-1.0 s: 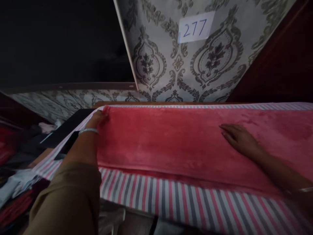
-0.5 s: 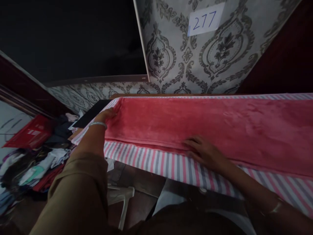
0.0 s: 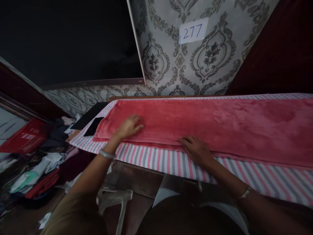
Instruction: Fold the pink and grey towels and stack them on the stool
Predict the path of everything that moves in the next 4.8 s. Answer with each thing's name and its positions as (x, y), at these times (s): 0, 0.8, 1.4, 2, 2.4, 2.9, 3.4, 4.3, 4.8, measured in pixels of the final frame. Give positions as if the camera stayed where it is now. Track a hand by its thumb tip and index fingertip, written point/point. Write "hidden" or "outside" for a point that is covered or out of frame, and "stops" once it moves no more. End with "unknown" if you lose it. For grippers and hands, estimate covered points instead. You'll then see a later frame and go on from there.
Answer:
pink towel: (215, 127) (208, 125) (203, 122) (198, 121) (196, 120) (202, 125) (202, 125) (202, 125) (188, 126)
left hand: (148, 133)/(146, 129) (151, 143)/(155, 143) (150, 142)/(153, 141) (186, 147)/(192, 143) (189, 143)/(193, 143) (201, 146)/(200, 131) (171, 137)/(166, 124) (166, 141)/(161, 129) (95, 142)/(92, 137)
right hand: (185, 144)/(177, 141) (184, 146)/(180, 147) (206, 147)/(200, 146) (230, 149)/(222, 146) (233, 147)/(227, 146) (221, 145)/(216, 134) (192, 140)/(189, 130) (178, 124)/(177, 120) (177, 126)/(176, 121)

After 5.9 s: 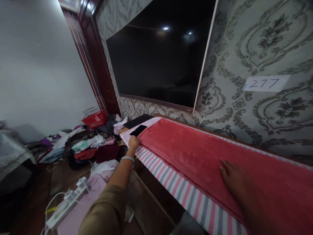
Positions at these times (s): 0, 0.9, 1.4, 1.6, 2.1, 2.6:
pink towel: (237, 173) (268, 193) (289, 205) (285, 205) (279, 203) (282, 206)
left hand: (137, 139)/(138, 139) (180, 123)/(182, 121) (215, 182)/(226, 176) (217, 179)/(227, 175) (219, 181)/(228, 178) (221, 182)/(230, 179)
right hand: (221, 166)/(219, 160) (223, 163)/(219, 157) (232, 161)/(228, 154) (230, 158)/(228, 151) (222, 137)/(222, 135) (224, 138)/(224, 136)

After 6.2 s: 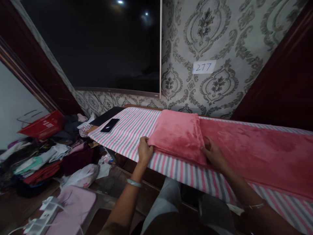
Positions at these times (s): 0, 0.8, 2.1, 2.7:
pink towel: (230, 149) (225, 147) (222, 144) (215, 142)

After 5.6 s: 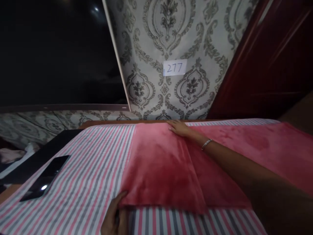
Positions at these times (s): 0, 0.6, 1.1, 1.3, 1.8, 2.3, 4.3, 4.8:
pink towel: (220, 160) (228, 163) (228, 163) (228, 163) (228, 163) (228, 163) (211, 147) (210, 145)
right hand: (169, 127)/(166, 121) (173, 158)/(173, 142) (179, 179)/(176, 159) (183, 190)/(177, 169) (173, 175)/(170, 155) (175, 176)/(169, 159) outside outside

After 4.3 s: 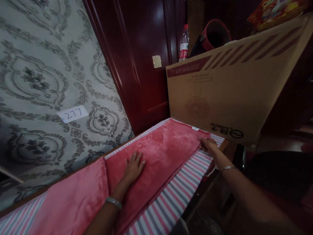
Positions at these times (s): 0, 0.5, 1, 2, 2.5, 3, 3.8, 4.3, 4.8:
pink towel: (144, 163) (143, 162) (136, 174) (126, 187) (127, 186) (122, 190) (122, 192) (122, 191) (120, 190)
left hand: (143, 160)/(142, 152) (141, 155)/(137, 148) (133, 146)/(142, 145) (131, 149)/(123, 141) (132, 148)/(128, 139) (127, 150)/(125, 146) (123, 152)/(123, 151) (130, 151)/(126, 146) (143, 159)/(137, 152)
right hand: (198, 138)/(200, 140) (198, 137)/(202, 140) (177, 129)/(178, 129) (159, 177)/(146, 171) (158, 184)/(145, 179) (156, 188)/(142, 184) (153, 192)/(141, 190) (151, 196)/(139, 192) (158, 167)/(156, 155)

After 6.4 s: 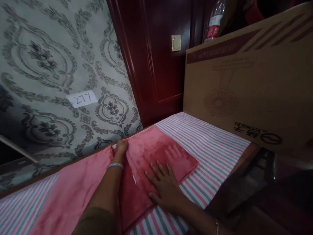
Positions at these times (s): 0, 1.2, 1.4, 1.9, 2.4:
left hand: (127, 140)/(125, 138) (158, 137)/(158, 131) (159, 137)/(158, 132) (147, 144)/(145, 138) (116, 173)/(114, 163)
right hand: (149, 195)/(144, 173) (160, 153)/(161, 143) (161, 153)/(161, 143) stops

